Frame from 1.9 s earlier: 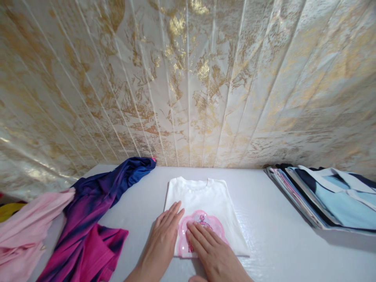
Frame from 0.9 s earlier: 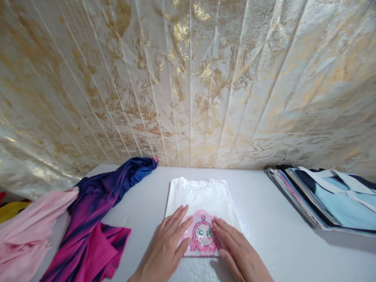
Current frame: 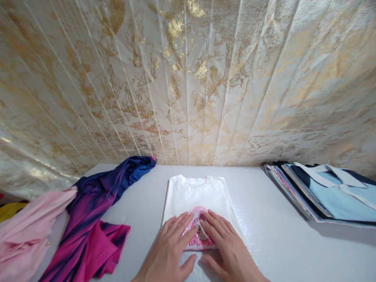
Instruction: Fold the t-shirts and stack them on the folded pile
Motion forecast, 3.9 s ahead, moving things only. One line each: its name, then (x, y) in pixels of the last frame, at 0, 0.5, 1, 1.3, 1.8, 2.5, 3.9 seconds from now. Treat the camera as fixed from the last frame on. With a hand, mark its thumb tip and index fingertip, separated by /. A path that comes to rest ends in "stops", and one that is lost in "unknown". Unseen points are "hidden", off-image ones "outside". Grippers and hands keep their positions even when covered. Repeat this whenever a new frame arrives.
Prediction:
left hand: (188, 252)/(200, 226) (178, 243)/(196, 226) (174, 252)/(198, 227) (191, 250)/(202, 226) (197, 265)/(204, 226) (206, 267)/(212, 228) (197, 259)/(202, 220)
right hand: (206, 252)/(198, 222) (214, 240)/(200, 221) (225, 251)/(217, 224) (223, 241)/(215, 220) (219, 263)/(217, 227) (223, 257)/(222, 222) (216, 252)/(212, 219)

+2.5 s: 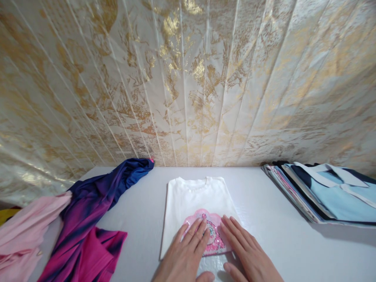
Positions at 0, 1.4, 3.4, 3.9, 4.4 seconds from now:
white t-shirt with pink cartoon print: (199, 213) (200, 213) outside (375, 193) outside
left hand: (207, 274)/(212, 232) (197, 265)/(201, 224) (336, 210)/(331, 196) (346, 222)/(339, 200) (341, 237)/(338, 219)
right hand: (224, 262)/(222, 227) (216, 257)/(212, 223) unknown

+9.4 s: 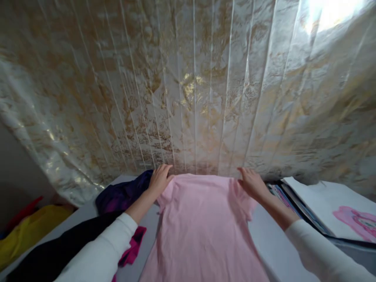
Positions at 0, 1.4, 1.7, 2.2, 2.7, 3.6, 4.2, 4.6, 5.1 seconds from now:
light pink t-shirt: (203, 235) (203, 243) (203, 243) (203, 243) (203, 243) (203, 243) (203, 243) (203, 243) (200, 235)
left hand: (173, 175)/(175, 169) (173, 277)/(181, 246) outside/(190, 276) outside/(187, 277) (189, 259)/(193, 235) outside (212, 238)/(215, 220) (182, 216)/(186, 206) (164, 207)/(162, 214)
right hand: (239, 177)/(234, 171) outside/(215, 246) outside/(221, 250) outside/(224, 257) (230, 226)/(226, 210) (239, 215)/(233, 204) (251, 237)/(241, 221) (247, 232)/(243, 224) (236, 210)/(234, 213)

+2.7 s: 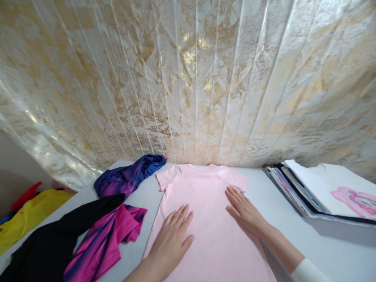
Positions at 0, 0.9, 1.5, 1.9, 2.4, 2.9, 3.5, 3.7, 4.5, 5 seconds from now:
light pink t-shirt: (204, 221) (204, 221) (204, 221) (204, 221) (200, 214) stops
left hand: (190, 235)/(193, 214) (255, 279)/(259, 254) (211, 216)/(215, 200) (182, 197)/(186, 189) (164, 190)/(163, 195) (168, 187)/(166, 182) (164, 189)/(164, 180) (182, 203)/(183, 190) (181, 226)/(185, 206) (225, 210)/(231, 202)
right hand: (228, 206)/(225, 191) (238, 196)/(232, 186) (248, 215)/(239, 200) (245, 210)/(241, 203) (235, 191)/(233, 193) (236, 193)/(234, 187) (239, 194)/(237, 188) (240, 200)/(237, 190) (238, 227)/(235, 209) (244, 212)/(243, 202)

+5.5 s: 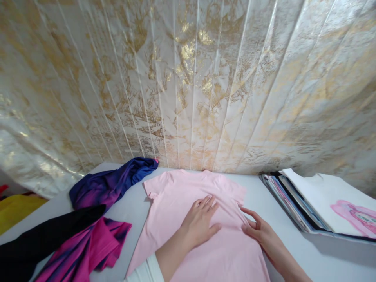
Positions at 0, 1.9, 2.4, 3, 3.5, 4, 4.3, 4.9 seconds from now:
light pink t-shirt: (197, 226) (193, 245) (192, 225) (193, 221) (193, 215) (192, 215) (193, 216) (194, 222)
left hand: (223, 227)/(220, 205) outside (248, 265)/(249, 254) unknown
right hand: (241, 223)/(239, 208) (227, 281)/(217, 251) (237, 192)/(239, 193) (239, 189)/(238, 190) (218, 189)/(217, 182) (220, 187)/(218, 180) (219, 175)/(218, 175) (218, 178)/(220, 178)

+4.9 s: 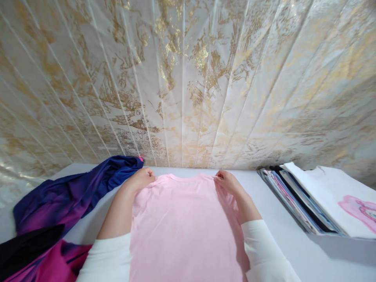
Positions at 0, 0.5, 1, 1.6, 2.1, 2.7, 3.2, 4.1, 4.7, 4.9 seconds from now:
light pink t-shirt: (187, 229) (188, 227) (189, 230) (188, 230) (189, 254) stops
left hand: (158, 178)/(153, 179) (156, 177)/(154, 178) (154, 176)/(156, 177) (173, 181)/(173, 179) (185, 223)/(186, 202) (162, 233)/(165, 209) (167, 215)/(168, 197) outside outside outside
right hand: (213, 176)/(215, 175) (218, 171)/(217, 172) (216, 175)/(215, 176) (197, 179)/(195, 179) (219, 220)/(215, 202) (224, 252)/(220, 224) (218, 251)/(220, 221) outside outside outside

